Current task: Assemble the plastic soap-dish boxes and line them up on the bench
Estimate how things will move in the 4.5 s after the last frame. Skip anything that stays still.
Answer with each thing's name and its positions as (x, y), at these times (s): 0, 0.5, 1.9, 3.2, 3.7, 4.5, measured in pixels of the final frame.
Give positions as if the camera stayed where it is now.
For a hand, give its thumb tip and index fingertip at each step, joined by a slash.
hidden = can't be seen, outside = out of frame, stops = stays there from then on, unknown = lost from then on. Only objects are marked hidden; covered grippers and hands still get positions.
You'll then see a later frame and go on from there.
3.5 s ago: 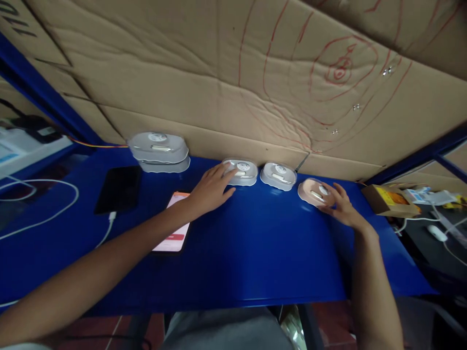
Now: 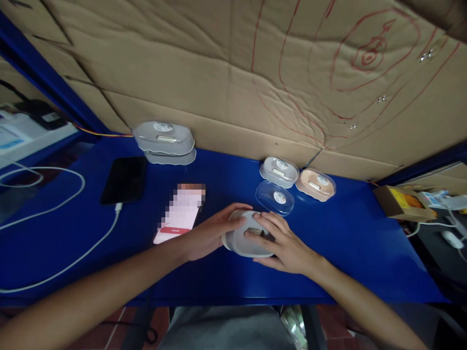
peach soap-dish tray: (316, 185) (316, 185) (316, 185) (316, 185) (316, 185) (300, 176)
clear lid of peach dish: (317, 182) (317, 182) (317, 182) (317, 182) (317, 182) (301, 174)
cream base of peach dish: (314, 186) (314, 186) (314, 186) (314, 186) (314, 186) (298, 177)
gray soap-dish tray: (252, 235) (244, 222) (253, 233) (276, 227) (329, 213) (329, 189)
clear lid of gray dish: (275, 198) (272, 197) (254, 230) (277, 225) (330, 211) (329, 187)
cream base of gray dish: (247, 234) (245, 222) (253, 232) (275, 227) (330, 217) (329, 192)
gray soap-dish tray: (279, 172) (279, 172) (279, 172) (279, 172) (279, 172) (267, 185)
clear lid of gray dish: (279, 169) (279, 169) (279, 169) (279, 169) (279, 169) (268, 182)
cream base of gray dish: (278, 173) (278, 173) (278, 173) (278, 173) (278, 173) (268, 187)
left hand: (247, 217)/(252, 210) (239, 206)/(241, 200) (247, 210)/(251, 212) (250, 210)/(255, 206) (264, 182)/(268, 162) (255, 199)/(263, 186)
right hand: (256, 258)/(245, 235) (272, 225)/(270, 197) (250, 267)/(252, 218) (277, 250)/(273, 211) (333, 229)/(329, 198) (321, 198)/(331, 179)

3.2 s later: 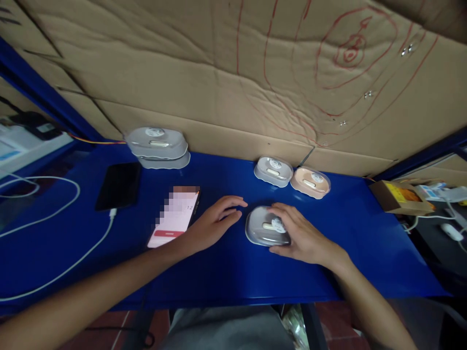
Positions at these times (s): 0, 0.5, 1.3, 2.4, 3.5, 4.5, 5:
peach soap-dish tray: (311, 183) (311, 183) (293, 175) (271, 172) stops
clear lid of peach dish: (312, 180) (312, 180) (294, 172) (269, 169) stops
cream base of peach dish: (309, 184) (309, 184) (293, 176) (271, 173) stops
gray soap-dish tray: (267, 227) (324, 210) (324, 187) (307, 181) stops
clear lid of gray dish: (269, 225) (326, 208) (324, 185) (307, 178) stops
cream base of gray dish: (268, 227) (326, 214) (325, 190) (306, 182) stops
gray soap-dish tray: (274, 172) (274, 172) (260, 185) (246, 216) (283, 195) (249, 225) (248, 222)
clear lid of gray dish: (274, 169) (274, 169) (261, 182) (249, 209) hidden (264, 194) (264, 194)
cream base of gray dish: (273, 173) (273, 173) (260, 187) (246, 216) (242, 224) stops
left hand: (243, 210)/(248, 206) (259, 182)/(261, 162) (249, 199)/(257, 186) (239, 237)/(242, 189) (240, 229)/(243, 203) (236, 200)/(254, 206) (241, 206)/(252, 208)
right hand: (273, 250)/(267, 211) (330, 226)/(326, 195) (318, 196)/(327, 177) (260, 225)/(260, 196) (303, 189)/(278, 197) (258, 242)/(244, 224) (252, 243)/(243, 218)

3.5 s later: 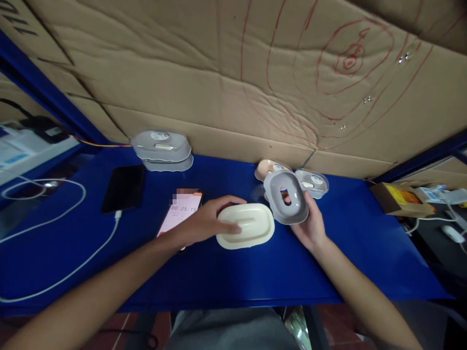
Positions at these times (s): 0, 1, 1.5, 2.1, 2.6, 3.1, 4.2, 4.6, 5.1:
gray soap-dish tray: (285, 197) (251, 227) (249, 224) (248, 225) (243, 211) (234, 210) (249, 221) (266, 228) (345, 228)
clear lid of gray dish: hidden (267, 196) (267, 196) (267, 196) (267, 196) (271, 203) (251, 221) (268, 225) (347, 226)
cream base of gray dish: (245, 226) (246, 223) (246, 225) (252, 225) (244, 210) (237, 209) (249, 221) (266, 228) (345, 230)
left hand: (243, 231)/(246, 205) (239, 202)/(256, 208) (244, 207)/(254, 209) (237, 200)/(252, 207) (230, 195)/(239, 197) (226, 194)/(232, 195) (239, 198)/(249, 206) (249, 217)/(250, 211) (249, 226)/(255, 223)
right hand: (304, 191)/(280, 199) (260, 244)/(247, 226) (255, 245)/(246, 220) (253, 248)/(260, 205) (259, 243)/(267, 197) (268, 221)/(271, 197) (250, 249)/(261, 201) (273, 252)/(269, 207) (352, 236)/(354, 213)

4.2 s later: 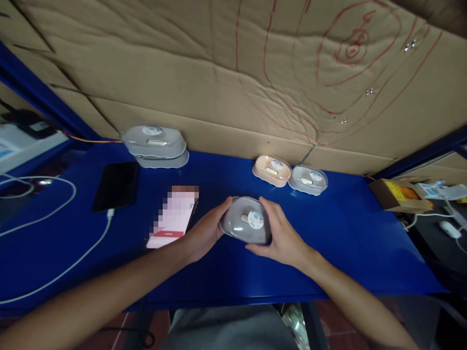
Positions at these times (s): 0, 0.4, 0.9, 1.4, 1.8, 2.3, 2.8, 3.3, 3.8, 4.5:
peach soap-dish tray: (271, 171) (271, 171) (271, 171) (271, 171) (234, 165) (229, 167) (254, 224) (248, 226) (246, 223) (290, 188)
clear lid of peach dish: (272, 168) (272, 168) (272, 168) (272, 168) (235, 162) (230, 163) (256, 220) (262, 198) (261, 192) (261, 192)
cream base of peach dish: (271, 172) (271, 172) (271, 172) (271, 172) (235, 165) (229, 168) (255, 224) (247, 226) stops
gray soap-dish tray: (308, 180) (308, 180) (308, 180) (308, 180) (273, 170) (269, 169) stops
clear lid of gray dish: (309, 177) (309, 177) (309, 177) (309, 177) (274, 167) (270, 166) stops
cream base of gray dish: (306, 182) (306, 182) (306, 182) (306, 182) (274, 171) (269, 170) stops
gray soap-dish tray: (244, 221) (264, 227) (344, 225) (324, 198) (307, 176) stops
clear lid of gray dish: (247, 220) (265, 224) (346, 223) (325, 196) (307, 173) stops
cream base of gray dish: (245, 220) (264, 226) (344, 227) (323, 200) (307, 178) stops
left hand: (236, 195)/(247, 203) (246, 214)/(248, 208) (246, 224)/(253, 220) (247, 224)/(254, 223) (247, 226)/(254, 225) (235, 207)/(242, 207) (249, 247)/(251, 202) (236, 246)/(248, 204) (249, 244)/(245, 204) (243, 230)/(241, 198)
right hand: (247, 247)/(258, 198) (271, 250)/(267, 205) (351, 233)/(353, 209) unknown

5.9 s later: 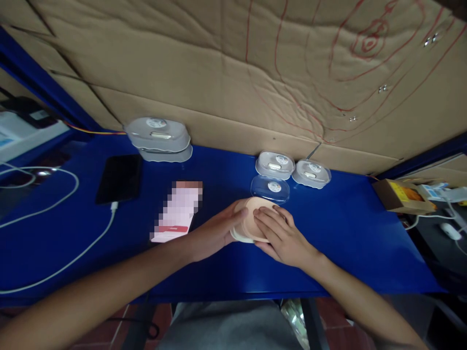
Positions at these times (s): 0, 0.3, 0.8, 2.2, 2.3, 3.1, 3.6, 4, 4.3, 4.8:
peach soap-dish tray: (255, 219) (255, 213) (262, 213) (256, 227) (256, 225) (257, 225) (259, 227) stops
clear lid of peach dish: (270, 189) (270, 189) (270, 189) (270, 189) (270, 189) (278, 210) (258, 229) (263, 228) (257, 230) (259, 229)
cream base of peach dish: (244, 232) (247, 227) (247, 228) (257, 227) (258, 225) (258, 225) (262, 227) stops
left hand: (249, 209)/(264, 205) (252, 212)/(261, 199) (243, 196)/(261, 199) (258, 222)/(262, 202) (254, 218)/(258, 201) (250, 209)/(258, 205) (248, 211)/(263, 205) (251, 211)/(262, 203) (250, 211)/(260, 204) (253, 214)/(261, 204)
right hand: (255, 243)/(251, 219) (258, 240)/(257, 210) (265, 242)/(276, 193) (254, 253)/(250, 219) (258, 255)/(255, 213) (268, 227)/(278, 191) (249, 255)/(258, 212) (256, 259)/(261, 209) (261, 263)/(261, 211) (260, 260)/(260, 212)

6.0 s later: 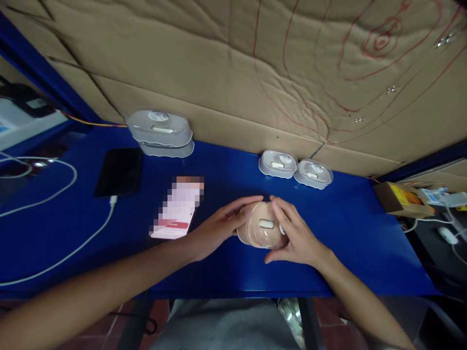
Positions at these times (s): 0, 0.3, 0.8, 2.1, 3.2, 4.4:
clear lid of peach dish: (266, 225) (265, 226) (266, 226) (266, 227) (269, 226) (262, 212)
cream base of peach dish: (265, 225) (265, 225) (266, 225) (264, 225) (266, 228) (259, 215)
left hand: (253, 209)/(261, 198) (256, 213)/(264, 199) (257, 216)/(265, 200) (256, 213)/(264, 201) (258, 221)/(264, 201) (251, 210)/(252, 194)
right hand: (264, 268)/(273, 202) (259, 265)/(272, 206) (258, 258)/(272, 208) (258, 255)/(269, 209) (267, 258)/(268, 201) (285, 213)/(277, 191)

